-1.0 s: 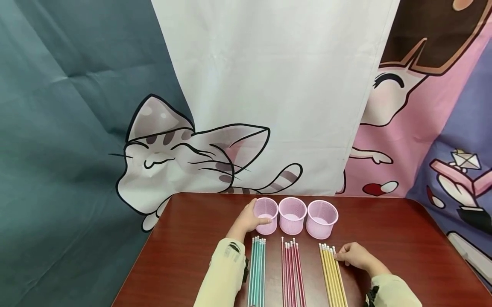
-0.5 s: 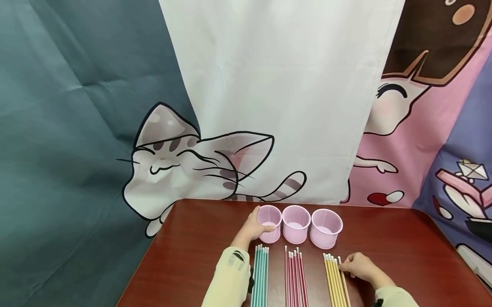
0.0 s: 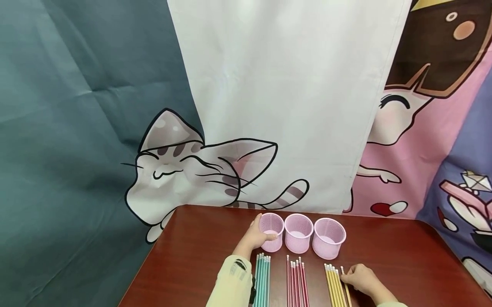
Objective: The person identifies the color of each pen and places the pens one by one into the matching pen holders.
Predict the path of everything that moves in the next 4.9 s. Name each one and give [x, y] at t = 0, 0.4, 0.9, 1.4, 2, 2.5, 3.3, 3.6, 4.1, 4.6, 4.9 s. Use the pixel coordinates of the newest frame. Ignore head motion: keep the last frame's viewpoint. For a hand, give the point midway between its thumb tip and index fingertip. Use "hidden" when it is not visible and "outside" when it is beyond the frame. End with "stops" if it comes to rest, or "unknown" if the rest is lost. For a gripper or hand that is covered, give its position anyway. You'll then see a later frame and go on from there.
yellow pencil: [348, 293] [348, 289] [356, 289] [365, 278] [361, 241] [355, 218] [343, 215] [340, 219] [339, 223] stops
right hand: [347, 282] [348, 283] [354, 277] [360, 252] [361, 216] [361, 196] [358, 203] [355, 206] [356, 211] stops

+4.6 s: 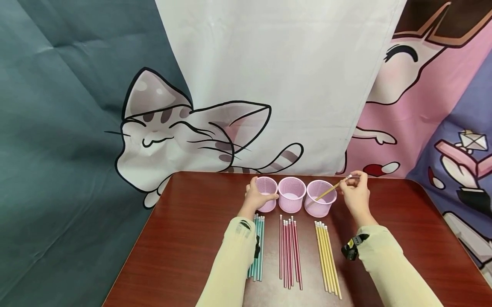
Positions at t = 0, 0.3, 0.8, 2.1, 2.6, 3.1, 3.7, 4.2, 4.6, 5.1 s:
right hand: [347, 179] [347, 178] [348, 179] [334, 230] [332, 236] [330, 237] [330, 237] [330, 237] [333, 236] [335, 232]

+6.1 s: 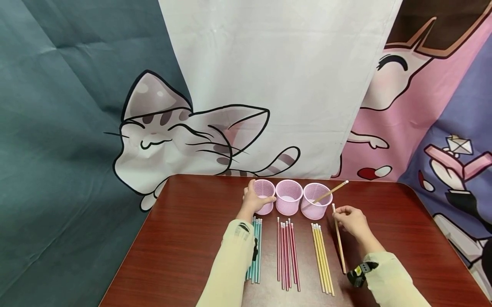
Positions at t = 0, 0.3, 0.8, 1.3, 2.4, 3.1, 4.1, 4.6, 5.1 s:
yellow pencil: [339, 239] [339, 235] [340, 230] [340, 219] [338, 194] [337, 182] [331, 180] [325, 190] [327, 194]
right hand: [336, 216] [338, 211] [339, 205] [341, 194] [343, 172] [345, 162] [343, 164] [337, 181] [337, 189]

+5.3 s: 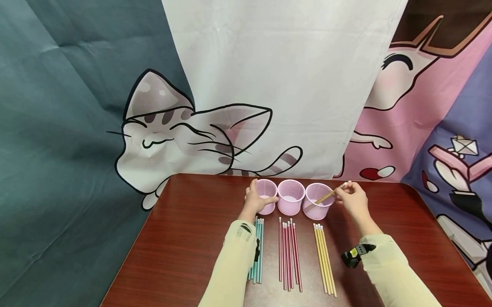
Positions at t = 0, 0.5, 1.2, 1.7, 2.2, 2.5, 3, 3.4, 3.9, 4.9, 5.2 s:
yellow pencil: [329, 260] [329, 260] [329, 260] [329, 260] [329, 260] [329, 260] [329, 260] [328, 260] [333, 262] [334, 257] [332, 251]
right hand: [341, 190] [345, 192] [343, 193] [346, 199] [331, 222] [328, 231] [326, 236] [327, 238] [328, 240] [330, 234] [330, 227]

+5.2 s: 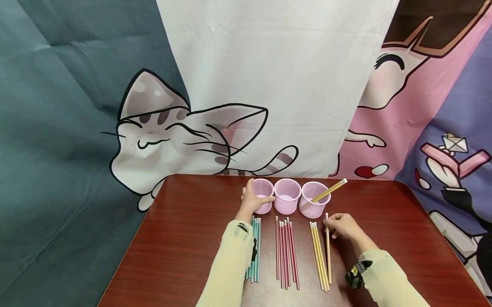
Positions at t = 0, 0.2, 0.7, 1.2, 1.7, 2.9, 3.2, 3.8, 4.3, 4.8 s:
yellow pencil: [328, 248] [329, 245] [330, 237] [330, 225] [331, 210] [328, 178] [325, 182] [322, 187] stops
right hand: [326, 225] [326, 221] [328, 212] [330, 201] [332, 186] [339, 164] [337, 170] [334, 176] [333, 178] [331, 181]

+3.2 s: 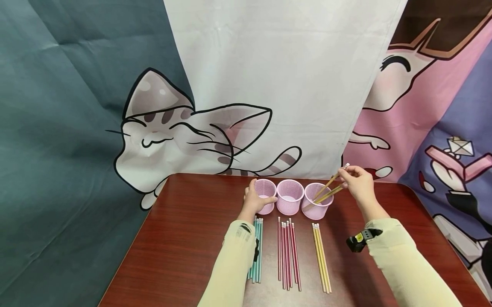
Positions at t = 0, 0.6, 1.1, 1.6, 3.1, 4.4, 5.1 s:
right hand: [341, 171] [338, 178] [337, 180] [335, 183] [341, 182] [341, 212] [324, 235]

